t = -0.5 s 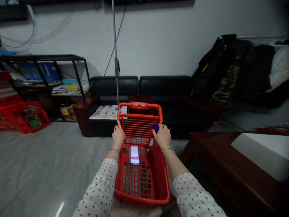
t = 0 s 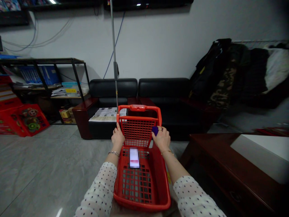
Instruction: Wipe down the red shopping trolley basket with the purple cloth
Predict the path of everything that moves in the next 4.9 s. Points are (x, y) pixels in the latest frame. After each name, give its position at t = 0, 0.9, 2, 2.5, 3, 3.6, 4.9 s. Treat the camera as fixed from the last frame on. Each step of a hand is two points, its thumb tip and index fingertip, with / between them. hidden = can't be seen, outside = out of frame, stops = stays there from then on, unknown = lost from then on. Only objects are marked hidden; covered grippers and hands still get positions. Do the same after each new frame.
purple cloth: (155, 130) (156, 140) (155, 126) (157, 134) (158, 151) (159, 159) (159, 155)
right hand: (153, 132)/(158, 127) (154, 143)/(159, 135) (154, 128)/(158, 122) (156, 138)/(160, 131) (157, 153)/(159, 144) (159, 160)/(160, 150) (160, 158)/(160, 149)

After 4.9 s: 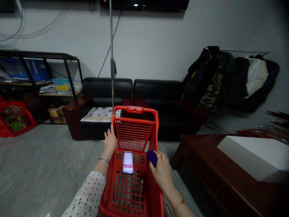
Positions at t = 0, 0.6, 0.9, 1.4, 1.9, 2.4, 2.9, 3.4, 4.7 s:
purple cloth: (152, 157) (152, 162) (151, 131) (153, 137) (152, 148) (152, 147) (153, 141) (152, 133) (153, 135)
right hand: (152, 160)/(153, 151) (153, 165)/(153, 154) (151, 135)/(153, 128) (152, 141)/(154, 134) (152, 150)/(154, 142) (152, 151)/(153, 142) (150, 143)/(154, 137) (151, 135)/(152, 131) (150, 137)/(154, 132)

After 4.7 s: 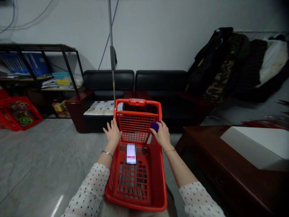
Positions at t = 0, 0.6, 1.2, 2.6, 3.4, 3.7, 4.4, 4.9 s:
purple cloth: (154, 127) (156, 115) (156, 141) (153, 130) (153, 140) (156, 124) (144, 110) (135, 111)
right hand: (152, 128)/(155, 123) (154, 116)/(158, 112) (156, 143)/(156, 136) (154, 134)/(154, 128) (153, 142)/(154, 134) (156, 125)/(158, 121) (142, 109)/(146, 107) (135, 111)/(137, 110)

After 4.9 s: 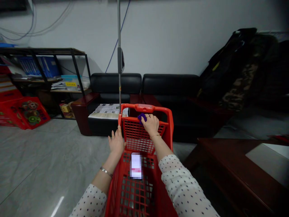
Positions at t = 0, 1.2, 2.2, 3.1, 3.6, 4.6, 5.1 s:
purple cloth: (142, 117) (142, 117) (155, 119) (181, 111) (175, 117) (169, 144) (165, 170)
red shopping trolley: (144, 166) (145, 166) (146, 170) (146, 172) (144, 171) (144, 171) (142, 172)
left hand: (124, 142)/(120, 126) (127, 143)/(123, 126) (129, 143)/(125, 125) (131, 143)/(126, 125) (130, 142)/(123, 124) (128, 142)/(121, 125) (126, 142)/(120, 125)
right hand: (142, 117)/(144, 116) (139, 118)/(142, 115) (156, 119)/(158, 118) (180, 112)/(184, 107) (171, 118)/(173, 115) (168, 146)/(169, 138) (165, 171)/(163, 159)

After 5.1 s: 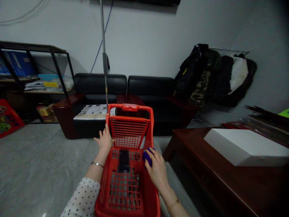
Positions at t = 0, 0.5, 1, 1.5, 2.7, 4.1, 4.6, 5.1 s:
purple cloth: (147, 157) (145, 138) (146, 125) (146, 134) (146, 136) (146, 123) (148, 121) (151, 148)
right hand: (147, 157)/(145, 149) (146, 141)/(145, 134) (146, 127)/(146, 122) (146, 135)/(147, 129) (146, 138)/(146, 131) (146, 125)/(147, 120) (147, 122)/(149, 118) (153, 146)/(152, 139)

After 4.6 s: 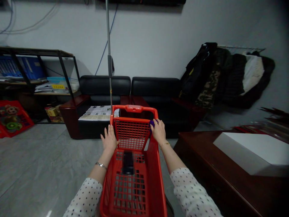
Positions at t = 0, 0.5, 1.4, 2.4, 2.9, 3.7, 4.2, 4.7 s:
purple cloth: (152, 124) (156, 151) (159, 119) (125, 105) (149, 106) (163, 144) (153, 159) (153, 160)
red shopping trolley: (134, 164) (134, 164) (137, 156) (140, 149) (147, 153) (140, 163) (136, 160) (134, 154)
left hand: (118, 140)/(113, 125) (119, 137)/(111, 123) (122, 128)/(114, 117) (125, 130)/(119, 117) (128, 131)/(122, 121) (129, 134)/(125, 120) (123, 140)/(117, 126) (122, 138)/(112, 127)
right hand: (152, 124)/(153, 120) (158, 150)/(156, 143) (158, 118)/(160, 114) (122, 107)/(125, 104) (149, 104)/(150, 103) (163, 144)/(166, 136) (154, 158)/(155, 147) (154, 163)/(152, 150)

